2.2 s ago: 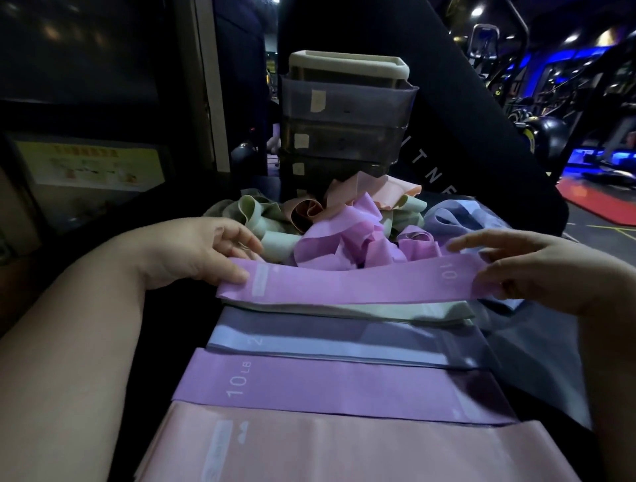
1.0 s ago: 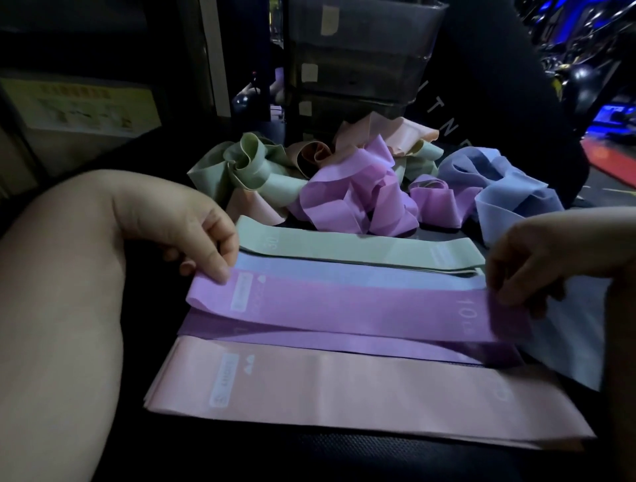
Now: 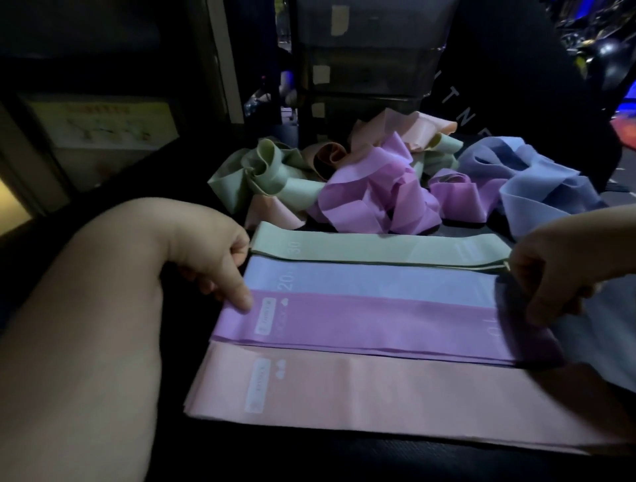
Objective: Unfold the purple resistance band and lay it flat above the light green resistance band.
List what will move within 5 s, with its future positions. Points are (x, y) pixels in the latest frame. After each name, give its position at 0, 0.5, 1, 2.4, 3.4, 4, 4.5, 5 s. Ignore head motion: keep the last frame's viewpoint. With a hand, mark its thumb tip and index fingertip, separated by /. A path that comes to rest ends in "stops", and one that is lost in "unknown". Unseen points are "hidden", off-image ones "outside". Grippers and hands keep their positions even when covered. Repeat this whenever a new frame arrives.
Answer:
purple resistance band: (356, 197) (356, 197) (356, 197) (357, 198) (370, 191) (373, 212) (392, 176) (403, 195)
left hand: (244, 312)/(230, 264) (278, 249)/(242, 225) (342, 226)/(346, 213) (348, 208)/(344, 203) (367, 203)/(367, 167) (364, 225)/(390, 158) (308, 176)/(318, 181) (312, 167)/(305, 150)
right hand: (537, 341)/(544, 306) (482, 295)/(517, 278) (424, 232)/(410, 209) (458, 200)/(468, 187) (405, 227)/(394, 182) (419, 197)/(416, 200) (478, 133)/(478, 141) (507, 155)/(516, 156)

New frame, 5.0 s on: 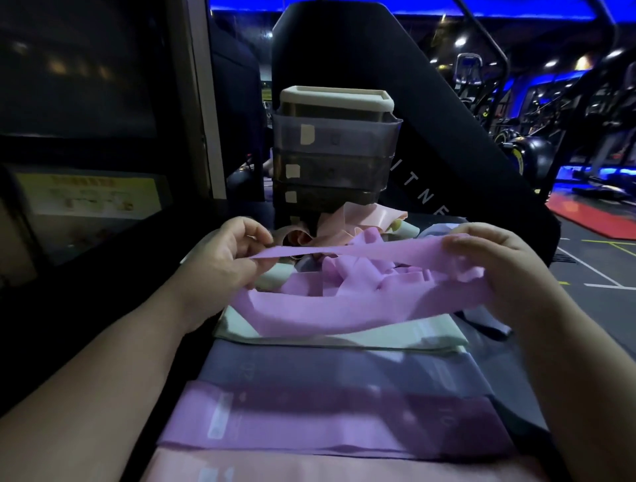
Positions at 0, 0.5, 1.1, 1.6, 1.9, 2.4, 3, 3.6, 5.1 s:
purple resistance band: (358, 288) (359, 287) (353, 274) (344, 270) (343, 274) (348, 275) (352, 285) (349, 289) (345, 376)
left hand: (278, 260)/(273, 244) (276, 276)/(269, 287) (267, 307)/(270, 257) (242, 260)/(237, 260) (238, 265)/(252, 254) (231, 272)/(238, 281) (248, 277)/(229, 282) (230, 309)/(236, 279) (190, 386)/(215, 352)
right hand: (441, 257)/(450, 257) (458, 251)/(456, 258) (445, 274)/(431, 250) (445, 258)/(443, 246) (445, 268)/(458, 263) (497, 283)/(463, 271) (489, 260)/(437, 258) (480, 276)/(470, 277) (507, 388)/(487, 369)

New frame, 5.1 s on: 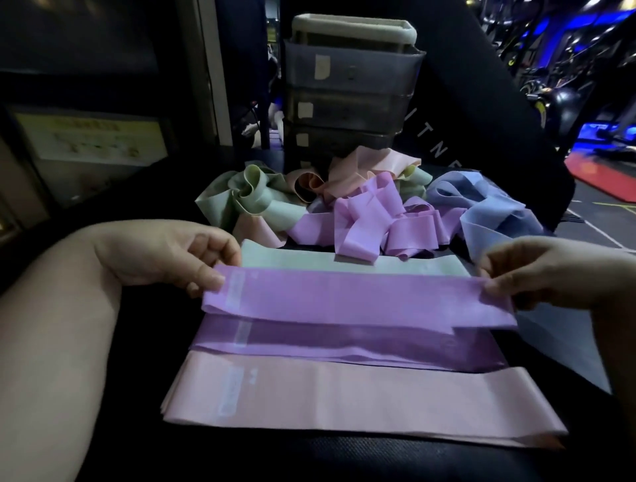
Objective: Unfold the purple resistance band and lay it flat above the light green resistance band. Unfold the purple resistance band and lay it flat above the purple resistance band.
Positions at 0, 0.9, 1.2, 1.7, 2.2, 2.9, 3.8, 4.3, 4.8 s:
purple resistance band: (358, 298) (349, 330) (352, 322) (354, 336) (353, 337) (360, 335) stops
left hand: (219, 298)/(235, 278) (214, 324)/(218, 305) (197, 300)/(202, 276) (218, 328)/(216, 295) (221, 326)/(215, 290) (263, 281)/(232, 261) (337, 260)/(348, 241) (356, 245)/(358, 190) (342, 220)/(353, 211)
right hand: (508, 308)/(489, 298) (481, 334)/(478, 330) (506, 327)/(495, 313) (482, 340)/(494, 318) (476, 346)/(497, 315) (468, 300)/(475, 292) (379, 271)/(352, 246) (404, 262)/(367, 212) (388, 256)/(367, 211)

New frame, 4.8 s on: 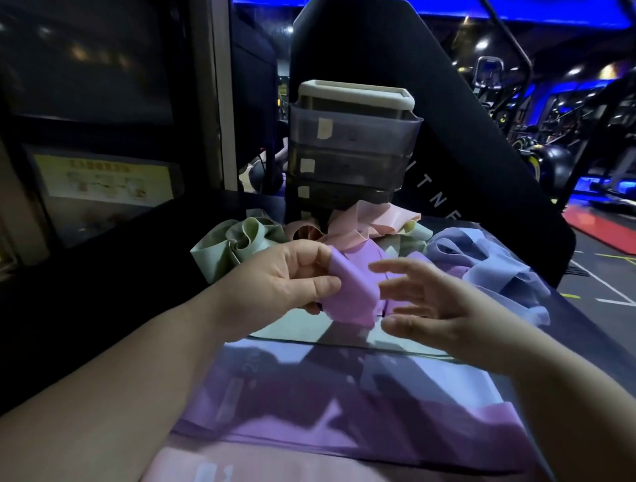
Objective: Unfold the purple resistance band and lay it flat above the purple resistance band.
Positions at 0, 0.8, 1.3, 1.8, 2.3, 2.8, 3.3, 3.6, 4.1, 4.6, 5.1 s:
purple resistance band: (353, 288) (377, 280) (374, 284) (374, 263) (359, 280) (373, 270) (371, 270) (369, 275) (366, 273) (372, 259) (384, 267)
left hand: (338, 286)/(350, 276) (368, 299)/(364, 281) (343, 268)/(336, 265) (263, 223)/(266, 219) (291, 283)/(276, 245) (276, 250)/(278, 251) (269, 236)/(284, 233) (284, 262)/(293, 242) (284, 274)/(283, 254) (288, 263)/(288, 242) (288, 269)/(299, 231)
right hand: (386, 332)/(365, 275) (401, 274)/(383, 269) (418, 275)/(401, 277) (470, 234)/(445, 228) (458, 259)/(431, 234) (465, 250)/(468, 232) (479, 251)/(462, 227) (478, 248)/(465, 239) (472, 244)/(473, 247) (499, 260)/(471, 233) (502, 258)/(472, 244)

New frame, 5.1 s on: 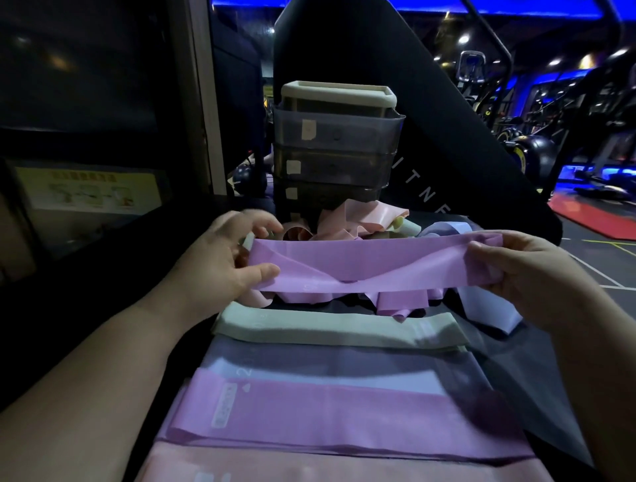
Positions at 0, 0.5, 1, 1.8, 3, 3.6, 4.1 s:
purple resistance band: (373, 264) (379, 271) (381, 260) (384, 262) (368, 266) (357, 333) (348, 380)
left hand: (278, 271)/(286, 233) (282, 291)/(287, 275) (279, 276)/(286, 253) (282, 261)/(286, 246) (260, 261)/(253, 248) (221, 325)/(227, 313) (203, 368)/(206, 351)
right hand: (484, 250)/(457, 237) (474, 235)/(471, 238) (480, 230)/(478, 232) (485, 227)/(482, 228) (484, 245)/(485, 244) (519, 331)/(470, 301) (527, 392)/(487, 364)

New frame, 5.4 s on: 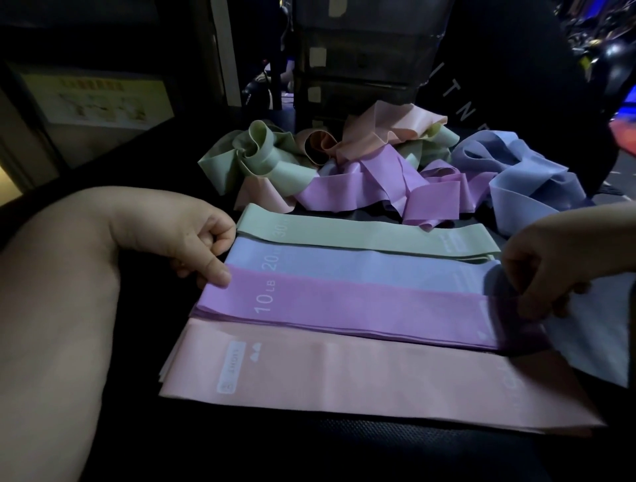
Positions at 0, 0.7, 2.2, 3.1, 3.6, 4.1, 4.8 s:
purple resistance band: (432, 200) (432, 200) (395, 191) (373, 183) (376, 169) (366, 178) (359, 179)
left hand: (229, 296)/(213, 254) (271, 228)/(239, 222) (389, 220)/(403, 156) (356, 186)/(378, 168) (326, 87)/(330, 107) (334, 135)/(358, 132) (342, 135)/(359, 138)
right hand: (522, 322)/(528, 295) (469, 236)/(499, 240) (399, 196)/(403, 187) (395, 208)/(402, 194) (454, 177)/(454, 164) (408, 257)/(387, 197) (388, 236)/(391, 226)

